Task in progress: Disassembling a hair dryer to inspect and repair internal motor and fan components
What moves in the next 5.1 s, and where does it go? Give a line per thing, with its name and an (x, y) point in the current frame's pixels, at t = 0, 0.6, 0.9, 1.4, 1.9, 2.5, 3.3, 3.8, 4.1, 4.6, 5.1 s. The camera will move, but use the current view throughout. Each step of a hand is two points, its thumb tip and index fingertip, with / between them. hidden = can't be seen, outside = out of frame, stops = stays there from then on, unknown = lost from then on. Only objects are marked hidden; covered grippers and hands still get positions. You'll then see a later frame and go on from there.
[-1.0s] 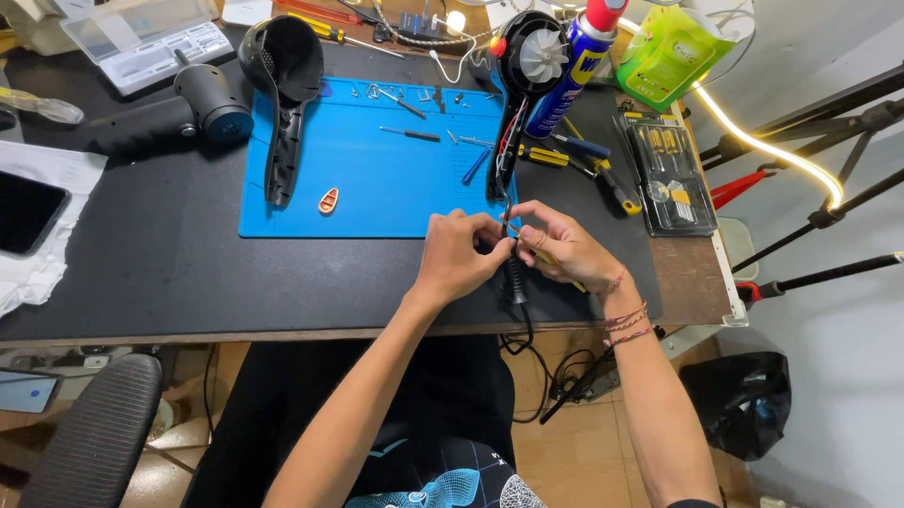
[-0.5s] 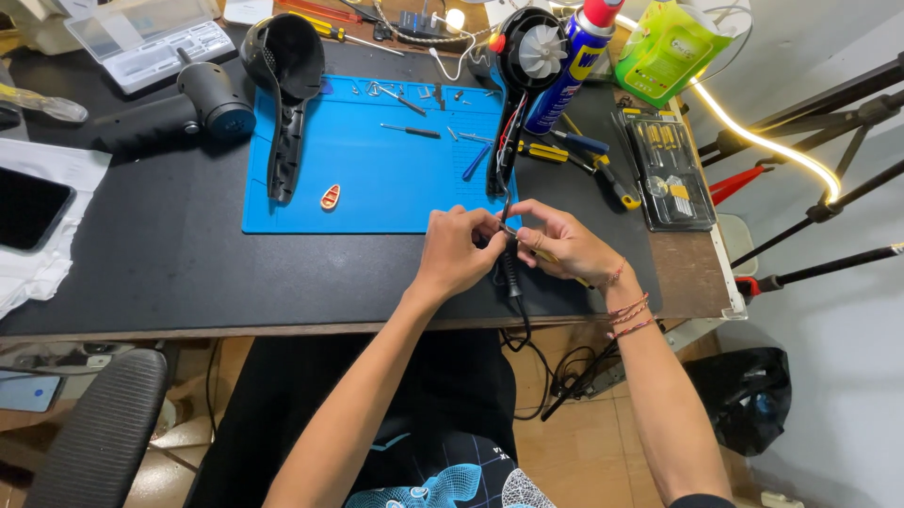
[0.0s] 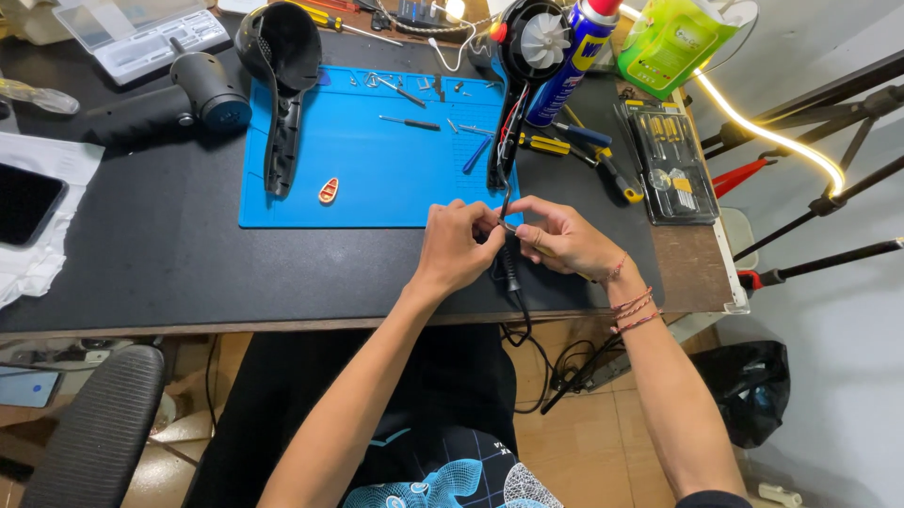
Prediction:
yellow utility knife: (540, 244) (529, 238) (526, 237) (534, 238) (529, 236) (519, 238) (523, 235) (518, 235) (521, 233) (535, 234) (536, 240)
black power cord: (511, 271) (510, 271) (506, 271) (503, 274) (504, 273) (501, 277) (493, 280) stops
right hand: (518, 227)/(504, 215) (517, 227)/(509, 225) (515, 226)/(513, 234) (518, 224)/(519, 223) (521, 237)/(520, 231) (519, 243)/(513, 230) (539, 256)/(517, 223) (538, 260)/(518, 227) (537, 257)/(521, 225) (553, 259)/(538, 230) (545, 255)/(531, 240)

